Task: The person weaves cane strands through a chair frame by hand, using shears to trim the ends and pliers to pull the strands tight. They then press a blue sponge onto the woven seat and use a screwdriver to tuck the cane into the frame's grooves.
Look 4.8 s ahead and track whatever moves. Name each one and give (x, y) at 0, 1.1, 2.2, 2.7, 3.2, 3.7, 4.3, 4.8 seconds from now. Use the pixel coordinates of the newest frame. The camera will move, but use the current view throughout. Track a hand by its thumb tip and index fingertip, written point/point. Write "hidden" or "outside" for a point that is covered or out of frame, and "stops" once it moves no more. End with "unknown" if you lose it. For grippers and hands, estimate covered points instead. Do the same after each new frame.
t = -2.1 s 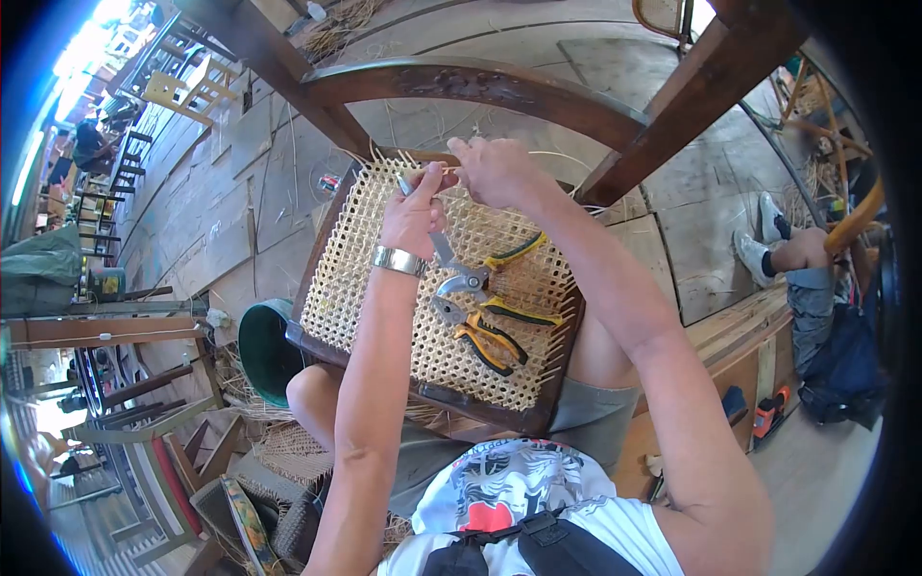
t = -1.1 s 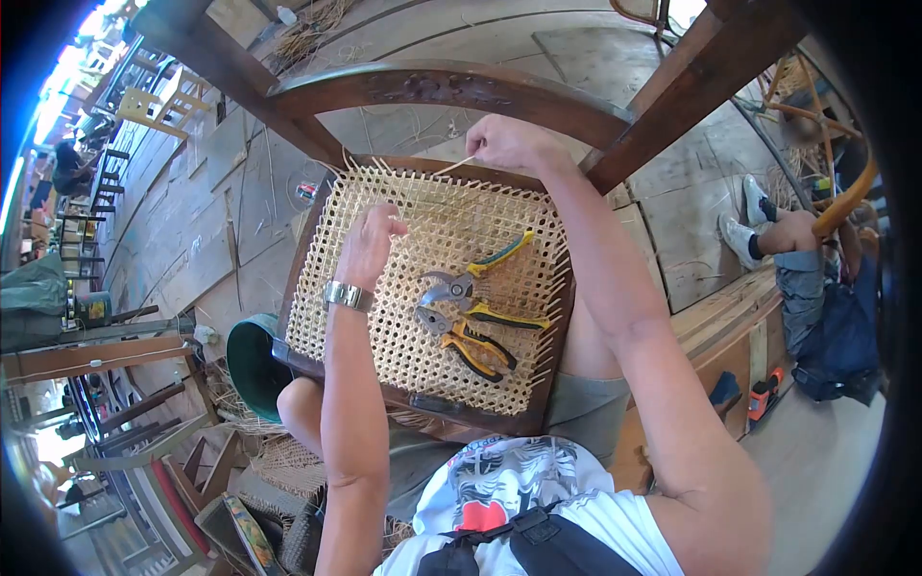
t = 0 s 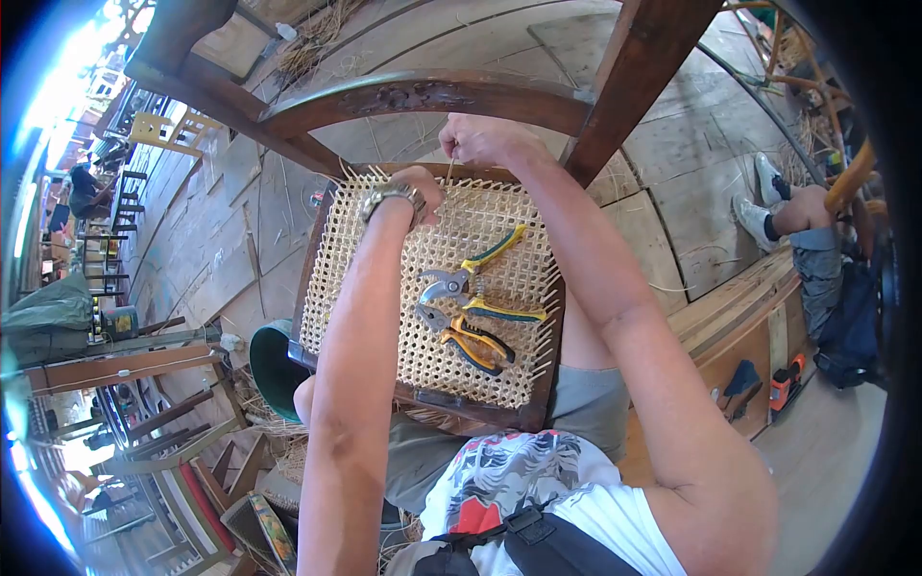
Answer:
flat metal weaving tool: hidden hidden (368, 242) hidden hidden hidden (406, 221) hidden
long thin cane strand: (449, 170) (450, 175) (420, 179) (436, 177) (442, 177) (428, 185) (417, 198) (429, 177)
left hand: (430, 200)/(427, 207) (443, 197)/(446, 214) (377, 213)/(381, 226) (421, 204)/(407, 223) (428, 190)/(430, 223) (358, 250)/(340, 262) (399, 214)/(401, 231) (403, 217)/(400, 239)
right hand: (469, 156)/(461, 155) (458, 163)/(455, 159) (407, 177)/(409, 170) (447, 168)/(442, 166) (446, 187)/(441, 177) (439, 186)/(437, 180) (417, 192)/(418, 184) (436, 176)/(438, 172)

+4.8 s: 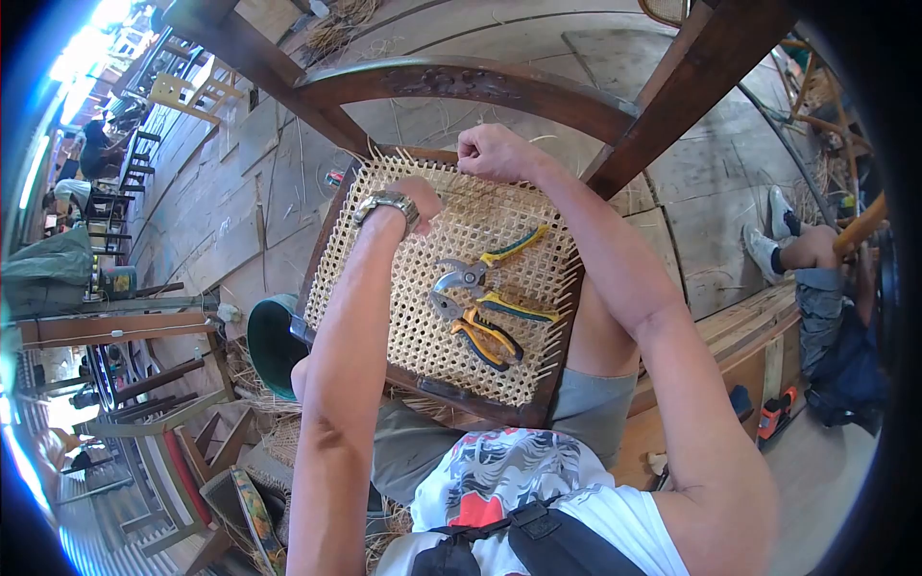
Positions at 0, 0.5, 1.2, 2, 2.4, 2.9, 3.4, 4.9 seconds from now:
flat metal weaving tool: hidden hidden (429, 202) (378, 226) (364, 238) (359, 238) (300, 278) hidden
long thin cane strand: (458, 167) (456, 178) (450, 179) (478, 171) (435, 200) (422, 203) (372, 242) hidden
left hand: (427, 204)/(421, 225) (444, 208)/(433, 209) (444, 187)/(442, 216) (389, 227)/(373, 229) (380, 232)/(373, 250) (385, 224)/(381, 230) (312, 265)/(305, 276) (503, 207)/(499, 205)
right hand: (465, 167)/(467, 163) (463, 170)/(463, 168) (455, 189)/(450, 179) (484, 142)/(490, 111) (483, 134)/(513, 125) (416, 213)/(416, 207) (385, 239)/(393, 229) (370, 178)/(367, 172)

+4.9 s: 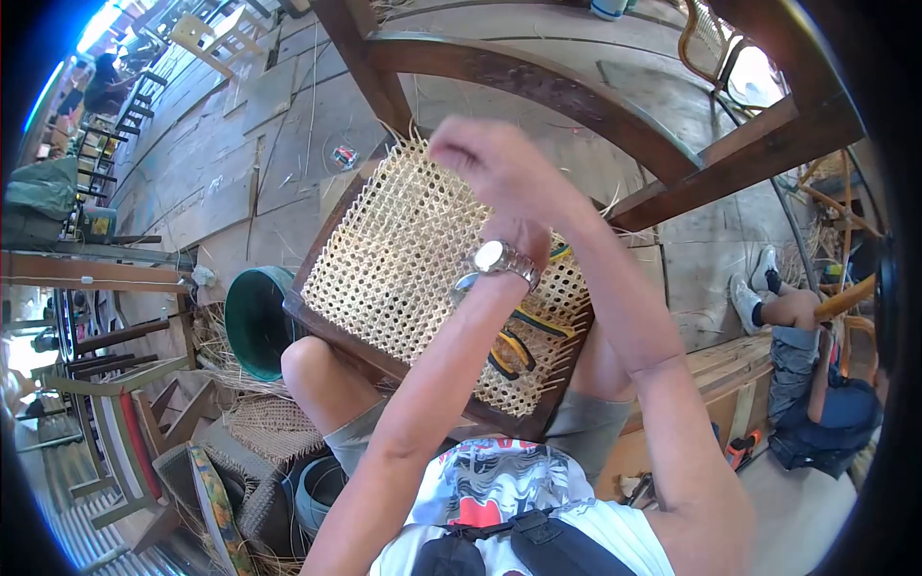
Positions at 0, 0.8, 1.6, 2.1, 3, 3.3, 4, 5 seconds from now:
flat metal weaving tool: hidden (444, 235) (447, 205) (446, 214) hidden hidden hidden (262, 261)
long thin cane strand: hidden (483, 181) (470, 177) (469, 193) (459, 198) (394, 195) (457, 186) (470, 199)
left hand: (539, 218)/(533, 215) (456, 215)/(453, 228) (453, 204)/(427, 215) (441, 217)/(432, 231) (435, 212)/(415, 223) (381, 207)/(361, 231) (422, 212)/(412, 235) (279, 255)/(259, 265)
right hand: (440, 158)/(437, 150) (496, 162)/(494, 162) (457, 174)/(460, 169) (465, 187)/(470, 181) (474, 197)/(467, 192) (416, 186)/(414, 178) (462, 178)/(466, 174) (490, 206)/(481, 172)

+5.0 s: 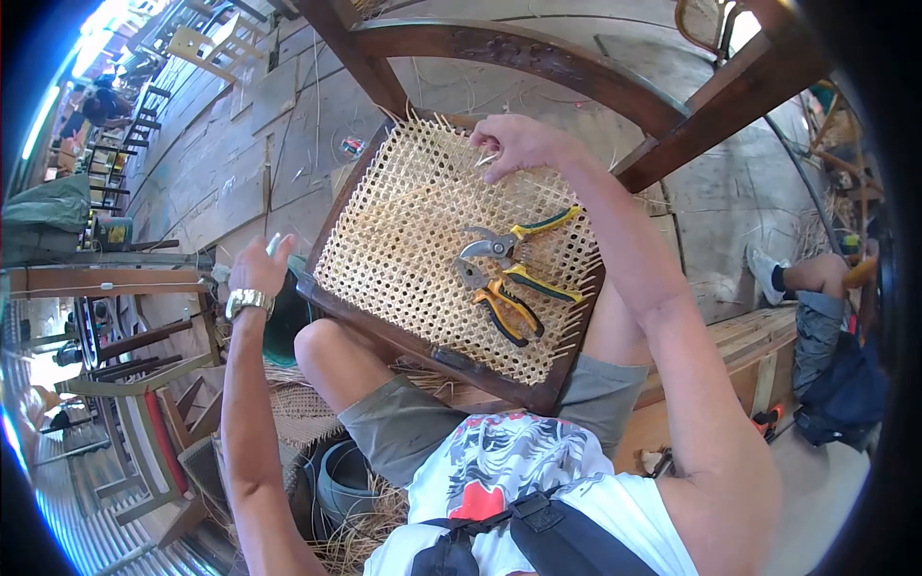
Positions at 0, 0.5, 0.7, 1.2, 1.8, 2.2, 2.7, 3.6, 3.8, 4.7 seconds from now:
flat metal weaving tool: (272, 246) (413, 178) (392, 194) (255, 244) hidden hidden hidden (270, 267) (294, 256) hidden
long thin cane strand: (468, 170) (476, 165) (469, 169) (356, 217) (495, 130) (495, 130) (495, 130) (369, 211) (365, 167) (441, 165)
left hand: (289, 239)/(270, 251) (420, 191)/(402, 195) (396, 200)/(379, 212) (271, 255)/(263, 260) (476, 141)/(456, 107) (539, 149)/(502, 133) (563, 122)/(518, 120) (268, 267)/(271, 283) (298, 254)/(299, 265) (427, 201)/(418, 206)
right hand: (488, 176)/(477, 143) (481, 168)/(480, 154) (480, 168)/(477, 160) (453, 175)/(454, 145) (519, 135)/(536, 145) (535, 129)/(536, 132) (566, 104)/(568, 113) (409, 194)/(402, 179) (394, 177)/(396, 174) (442, 156)/(447, 153)

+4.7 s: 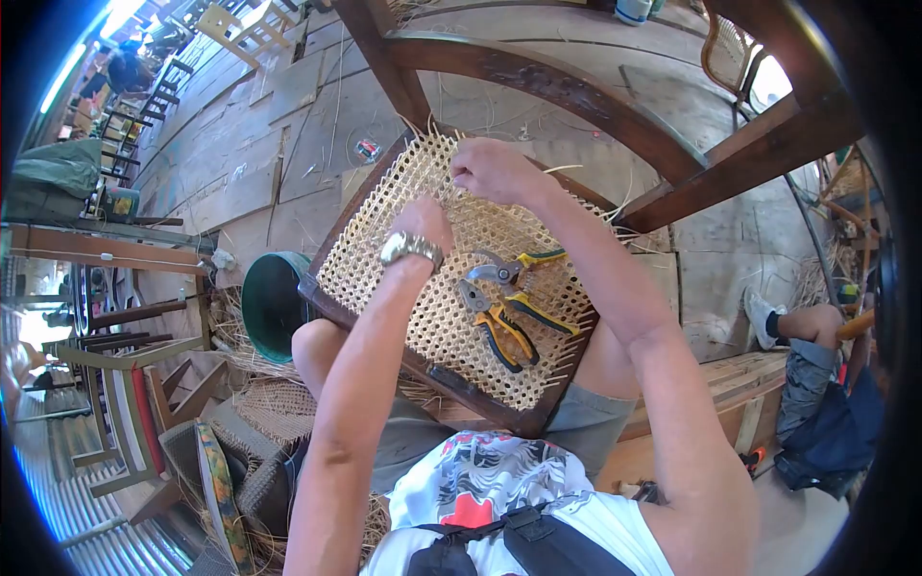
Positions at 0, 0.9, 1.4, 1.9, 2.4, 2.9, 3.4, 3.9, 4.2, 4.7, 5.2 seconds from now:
flat metal weaving tool: hidden (386, 196) (401, 217) (414, 235) (409, 230) (404, 226) hidden hidden hidden (398, 241) (301, 256)
long thin cane strand: (457, 184) (418, 177) (437, 193) (428, 211) (375, 215) (423, 202) (423, 207) (426, 198) (423, 204) (412, 210) (375, 229)
left hand: (438, 219)/(428, 222) (384, 202)/(383, 218) (414, 211)/(403, 230) (406, 189)/(423, 226) (320, 223)/(305, 243) (400, 228)/(393, 245) (407, 227)/(402, 230) (411, 223)/(400, 229) (413, 224)/(400, 226) (388, 192)/(407, 231) (325, 239)/(311, 247)
right hand: (459, 176)/(464, 174) (430, 173)/(432, 179) (444, 176)/(453, 174) (435, 209)/(441, 201) (403, 183)/(410, 160) (427, 190)/(437, 183) (425, 194)/(434, 189) (432, 190)/(439, 186) (426, 190)/(434, 185) (415, 208)/(421, 200) (424, 207)/(425, 203)

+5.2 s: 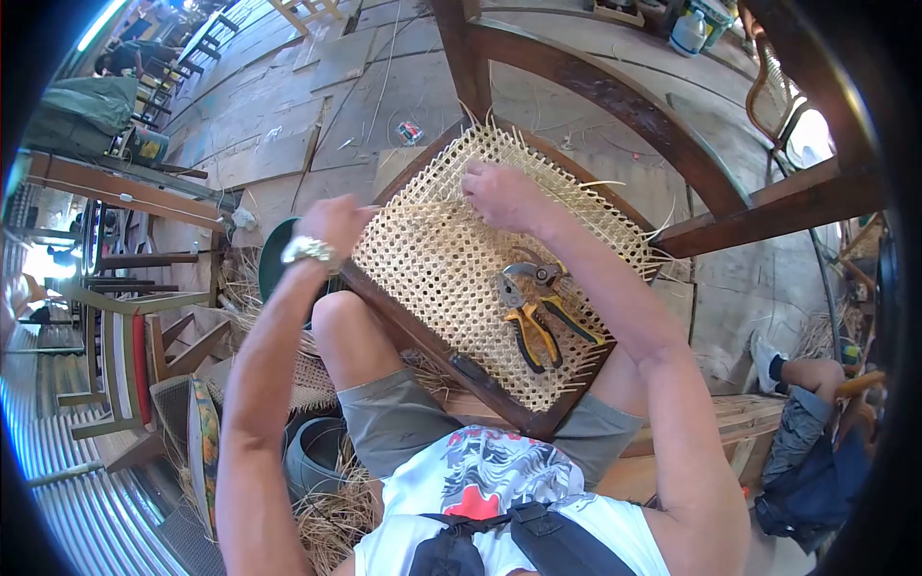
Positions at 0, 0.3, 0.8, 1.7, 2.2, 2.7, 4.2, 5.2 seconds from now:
flat metal weaving tool: (340, 223) (285, 225) (429, 214) hidden hidden hidden hidden (409, 211)
long thin cane strand: (421, 209) (410, 210) (453, 198) (461, 191) (455, 191) (450, 198) (437, 200) (414, 198)
left hand: (368, 210)/(350, 216) (283, 228)/(285, 242) (420, 216)/(418, 219) (428, 205)/(425, 204) (439, 208)/(429, 212) (441, 204)/(429, 208) (425, 210)/(416, 222) (397, 210)/(393, 217)
right hand: (474, 196)/(475, 192) (478, 194)/(478, 176) (446, 169)/(447, 172) (465, 185)/(469, 186) (469, 181)/(471, 182) (458, 198)/(462, 196) (444, 189)/(452, 191) (425, 187)/(436, 187)

